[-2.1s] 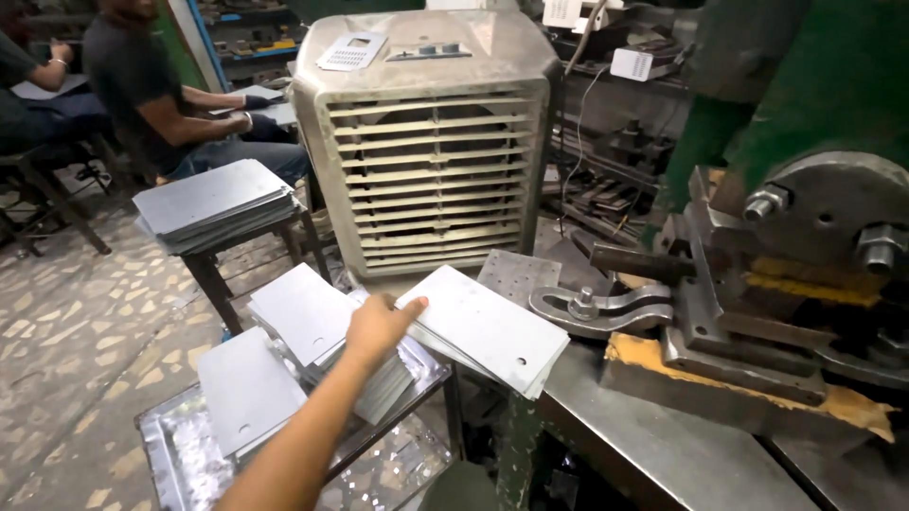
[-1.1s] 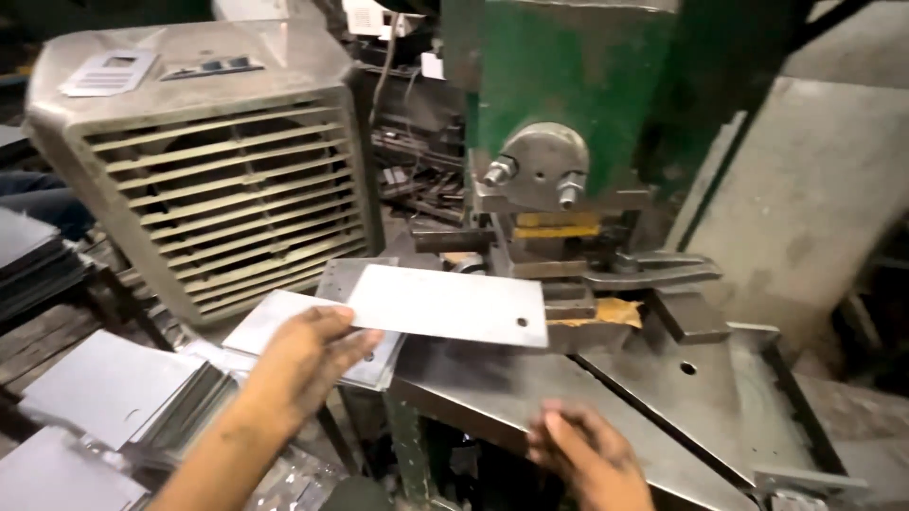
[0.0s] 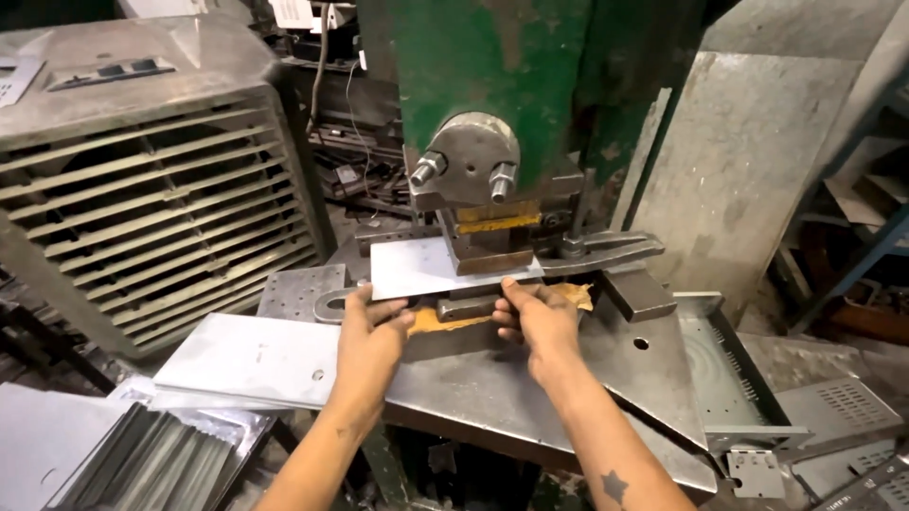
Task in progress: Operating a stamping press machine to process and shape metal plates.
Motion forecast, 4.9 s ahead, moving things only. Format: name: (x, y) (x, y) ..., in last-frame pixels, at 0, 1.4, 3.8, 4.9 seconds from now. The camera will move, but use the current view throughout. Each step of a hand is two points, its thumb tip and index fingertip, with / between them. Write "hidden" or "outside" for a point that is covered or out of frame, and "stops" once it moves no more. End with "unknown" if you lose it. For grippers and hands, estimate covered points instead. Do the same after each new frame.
gray metal plate: (454, 265) (457, 262) (528, 391) (528, 391)
gray metal plate: (259, 358) (259, 358) (451, 323) (446, 263)
left hand: (405, 318)/(373, 285) (386, 289)/(380, 284) unknown
right hand: (510, 279)/(509, 295) (510, 280)/(511, 296) (518, 376)/(511, 359) (518, 285)/(516, 299)

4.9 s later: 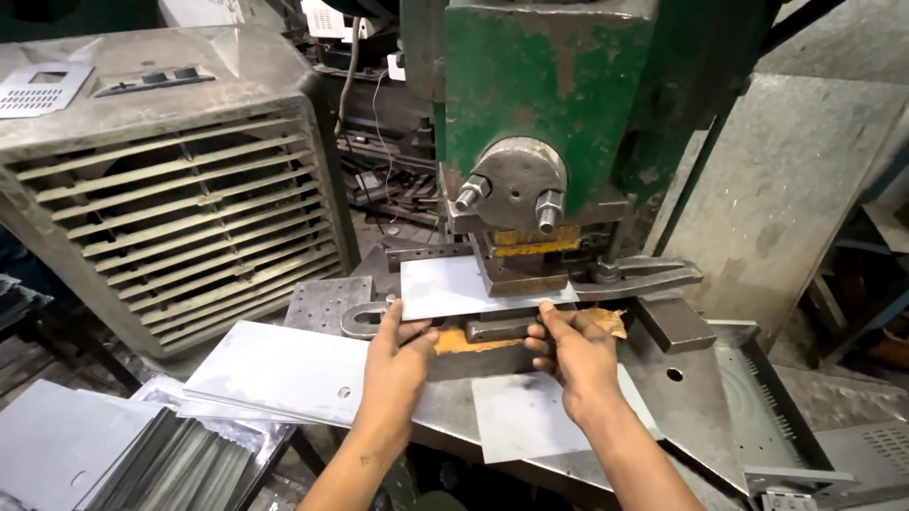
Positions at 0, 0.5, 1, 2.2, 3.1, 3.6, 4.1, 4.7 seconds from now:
gray metal plate: (486, 285) (484, 288) (485, 287) (484, 284) (486, 284) (489, 280) (567, 406) (557, 408)
left hand: (433, 335)/(400, 302) (436, 336)/(398, 301) (438, 342)/(399, 303) (427, 353)/(394, 304) (428, 351)/(394, 303) (407, 298)/(411, 301) (391, 395)/(395, 390) (204, 412)/(153, 412)
right hand: (547, 305)/(544, 319) (545, 308)/(541, 322) (546, 308)/(543, 323) (544, 308)/(542, 323) (545, 307)/(542, 321) (550, 301)/(544, 306) (594, 422)/(592, 423) (592, 416)/(575, 439)

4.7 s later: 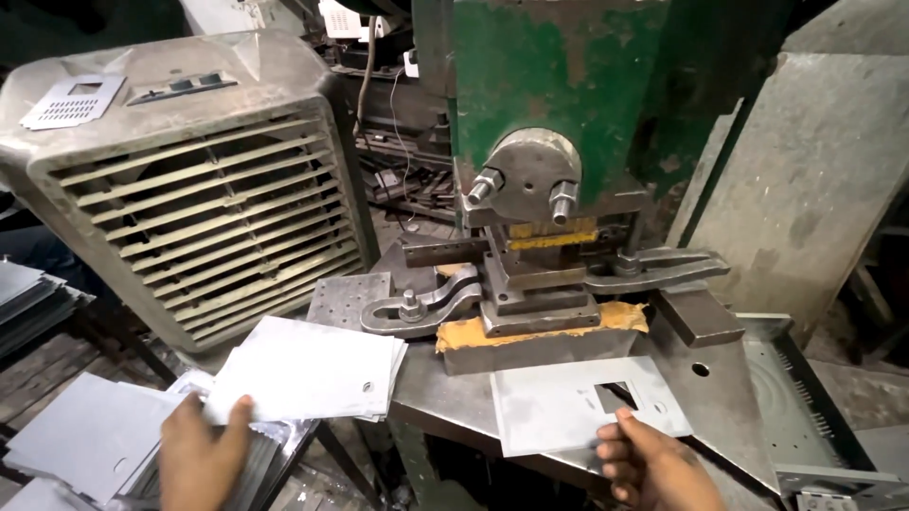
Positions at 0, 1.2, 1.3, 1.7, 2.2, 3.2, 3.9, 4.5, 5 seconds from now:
gray metal plate: (304, 372) (507, 300) (508, 287) (511, 281) (512, 281) (603, 405) (589, 407) stops
gray metal plate: hidden (311, 361) (311, 361) (311, 361) (311, 361) (311, 361) (307, 372) (310, 379) (334, 351)
left hand: (244, 399)/(198, 397) (417, 322)/(432, 325) (424, 313)/(428, 310) (445, 324)/(430, 300) (446, 323)/(433, 298) (368, 378)/(375, 377) (229, 407)/(213, 416) (197, 409)/(225, 423) (201, 361)/(233, 374)
right hand: (624, 413)/(606, 436) (560, 328)/(555, 330) (555, 313)/(551, 316) (556, 302)/(554, 311) (558, 300)/(556, 312) (646, 425)/(638, 438) (615, 431)/(599, 451) (597, 429)/(584, 448) (582, 427)/(569, 442)

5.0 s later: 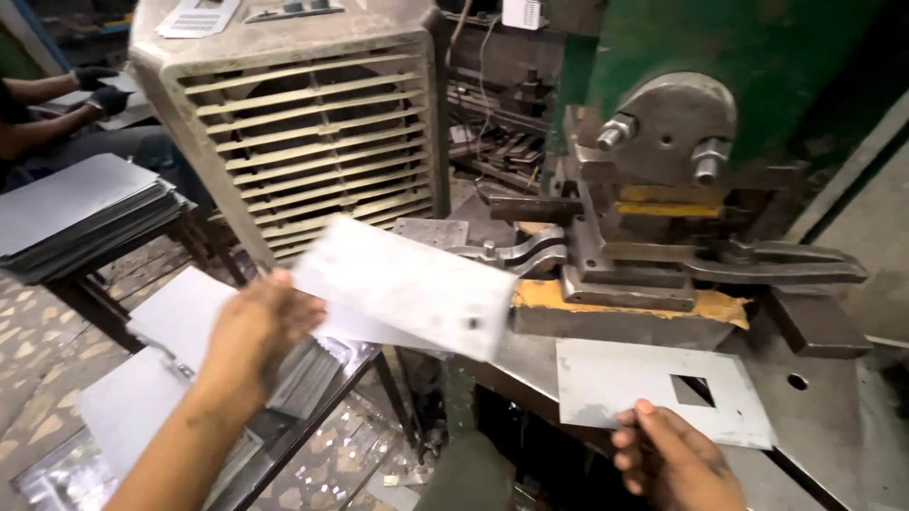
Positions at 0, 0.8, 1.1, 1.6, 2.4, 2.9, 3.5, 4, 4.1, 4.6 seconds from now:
gray metal plate: (402, 287) (591, 241) (596, 242) (603, 242) (607, 239) (671, 396) (664, 388) stops
gray metal plate: hidden (384, 298) (384, 298) (384, 298) (384, 298) (384, 298) (386, 303) (414, 258) (446, 266) (595, 258)
left hand: (284, 273)/(308, 291) (513, 281)/(502, 253) (526, 300)/(500, 254) (528, 298)/(504, 254) (513, 254)/(518, 256) (539, 389)/(541, 387) (318, 322)/(305, 330) (304, 296)/(319, 299) (335, 303)/(349, 309) (495, 281)/(504, 279)
right hand: (645, 408)/(625, 420) (640, 274)/(632, 284) (644, 272)/(636, 284) (649, 271)/(640, 284) (659, 266)/(646, 279) (702, 422)/(693, 422) (689, 420)/(673, 436) (673, 411)/(653, 423) (666, 412)/(646, 421) (644, 293)/(636, 295)

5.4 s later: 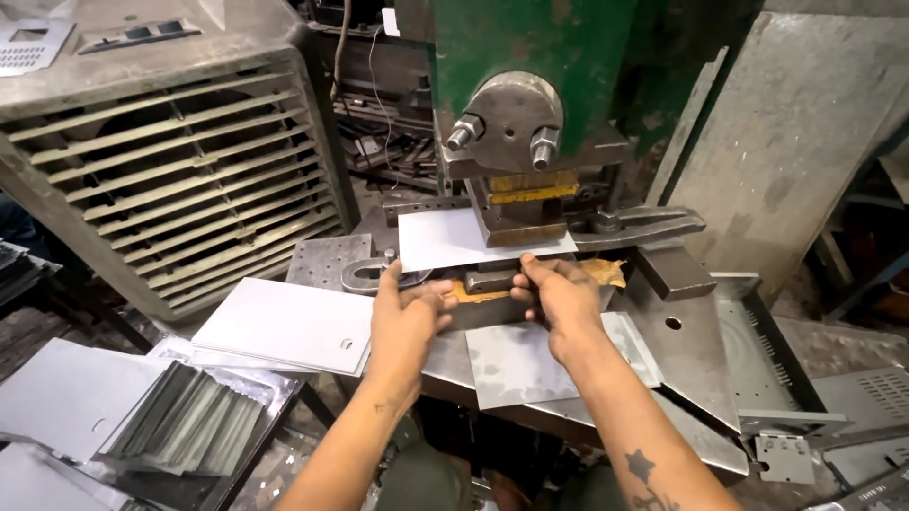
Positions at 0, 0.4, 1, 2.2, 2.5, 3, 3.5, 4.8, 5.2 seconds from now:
gray metal plate: (484, 238) (485, 239) (487, 236) (552, 370) (557, 357) (557, 361) (565, 360) (548, 361) (548, 361)
gray metal plate: (287, 325) (287, 325) (287, 325) (287, 325) (287, 325) (287, 325) (287, 325) (287, 325) (263, 329)
left hand: (432, 297)/(399, 265) (432, 300)/(401, 267) (427, 283)/(403, 261) (471, 407)/(479, 408) (482, 390)/(463, 383) (494, 428)/(477, 397) (494, 415)/(470, 394) (239, 323)/(200, 309) (197, 368)/(181, 373)
right hand: (527, 257)/(528, 271) (528, 259)/(530, 273) (530, 256)/(532, 272) (580, 398)/(578, 403) (610, 359)/(611, 368) (636, 364)/(647, 338) (628, 402)/(645, 355) (643, 377)/(650, 369) (650, 378)/(653, 368)

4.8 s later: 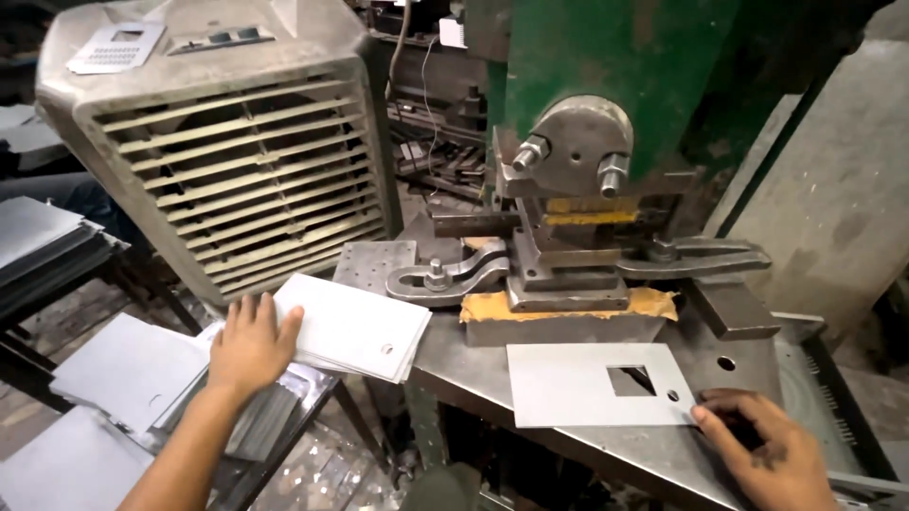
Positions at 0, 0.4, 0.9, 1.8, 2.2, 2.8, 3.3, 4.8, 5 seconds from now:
gray metal plate: (341, 325) (338, 319) (313, 315) (535, 255) (541, 256) (541, 252) (540, 255) (603, 383) (604, 382)
left hand: (299, 307)/(265, 289) (259, 345)/(243, 347) (202, 340)/(219, 342) (460, 288)/(454, 274) (482, 307)/(452, 270) (472, 317)/(447, 269) (474, 317)/(446, 270) (264, 329)/(229, 328) (243, 338)/(249, 351)
right hand: (700, 415)/(708, 408) (708, 417)/(712, 407) (674, 418)/(664, 413) (586, 281)/(582, 290) (592, 281)/(589, 293) (590, 280)/(587, 294) (590, 281)/(585, 294) (650, 413)/(637, 434) (640, 413)/(626, 432)

